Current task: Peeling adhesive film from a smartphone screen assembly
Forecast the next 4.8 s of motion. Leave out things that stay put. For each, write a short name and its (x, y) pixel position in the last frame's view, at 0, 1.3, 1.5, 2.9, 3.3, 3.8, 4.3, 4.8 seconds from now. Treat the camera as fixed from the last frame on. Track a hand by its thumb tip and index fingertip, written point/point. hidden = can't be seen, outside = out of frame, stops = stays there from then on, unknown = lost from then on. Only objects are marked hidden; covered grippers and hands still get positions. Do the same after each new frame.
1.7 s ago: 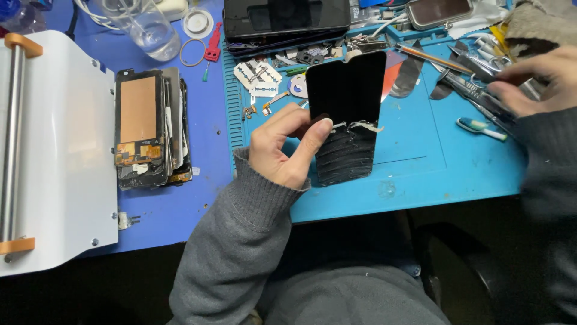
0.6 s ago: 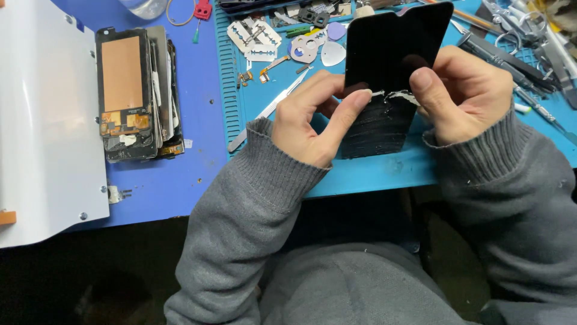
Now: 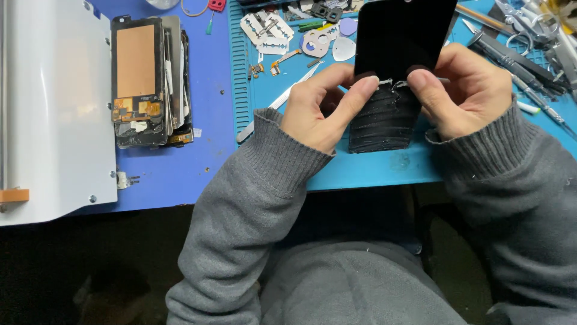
left hand: (372, 84)/(364, 101) (371, 80)/(373, 80) (372, 78)/(368, 80) (369, 82)/(359, 98) (369, 83)/(362, 96) (369, 82)/(362, 96) (368, 83)/(360, 97) (367, 82)/(366, 93)
right hand: (414, 73)/(419, 79) (395, 72)/(395, 69) (392, 78)/(389, 69) (398, 75)/(399, 57) (411, 91)/(403, 65) (410, 92)/(405, 85) (414, 91)/(410, 83) (411, 83)/(415, 89)

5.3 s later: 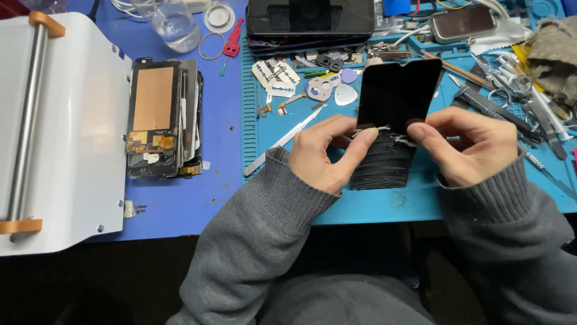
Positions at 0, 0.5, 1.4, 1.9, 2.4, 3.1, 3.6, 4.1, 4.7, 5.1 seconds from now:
left hand: (371, 133)/(364, 146) (373, 134)/(367, 145) (370, 133)/(357, 150) (369, 133)/(363, 145) (371, 133)/(364, 148) (370, 135)/(365, 143) (371, 135)/(363, 142) (372, 134)/(357, 147) (353, 125)/(341, 157) (374, 127)/(355, 149)
right hand: (413, 126)/(417, 132) (408, 125)/(419, 134) (418, 135)/(417, 141) (420, 131)/(420, 135) (405, 133)/(413, 136) (401, 132)/(395, 108) (390, 142)/(393, 109) (389, 134)/(392, 113) (387, 137)/(393, 111) (384, 144)/(392, 111)

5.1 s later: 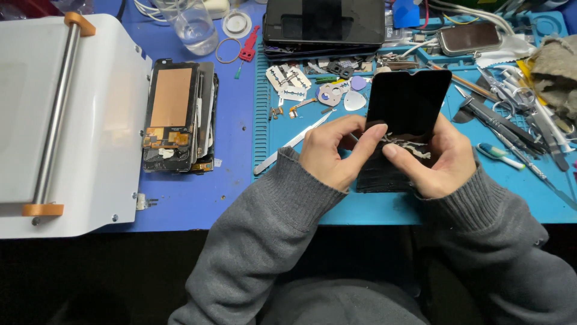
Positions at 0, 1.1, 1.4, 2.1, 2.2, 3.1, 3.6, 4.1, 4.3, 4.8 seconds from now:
left hand: (381, 130)/(362, 150) (364, 134)/(372, 120) (370, 126)/(375, 123) (373, 126)/(376, 129) (370, 129)/(376, 127) (372, 139)/(379, 130) (379, 137)/(378, 135) (382, 132)/(374, 145) (379, 138)/(378, 136) (385, 134)/(373, 144)
right hand: (390, 148)/(398, 117) (380, 124)/(397, 108) (380, 145)/(399, 112) (382, 151)/(401, 110) (385, 143)/(398, 110) (393, 133)/(397, 116) (398, 145)/(395, 117) (395, 149)/(396, 112) (402, 138)/(394, 119) (401, 148)/(397, 113)

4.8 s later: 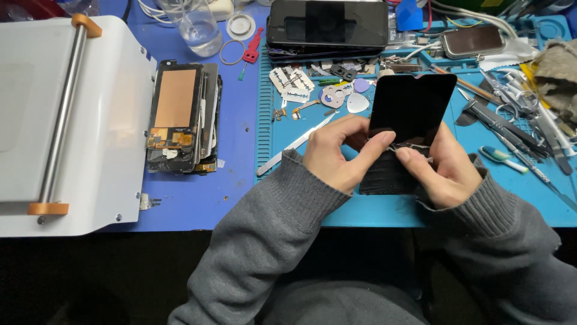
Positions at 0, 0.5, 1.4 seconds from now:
left hand: (389, 137)/(377, 147) (386, 140)/(384, 141) (378, 136)/(382, 133)
right hand: (405, 150)/(401, 116) (399, 144)/(399, 124) (391, 150)/(402, 116)

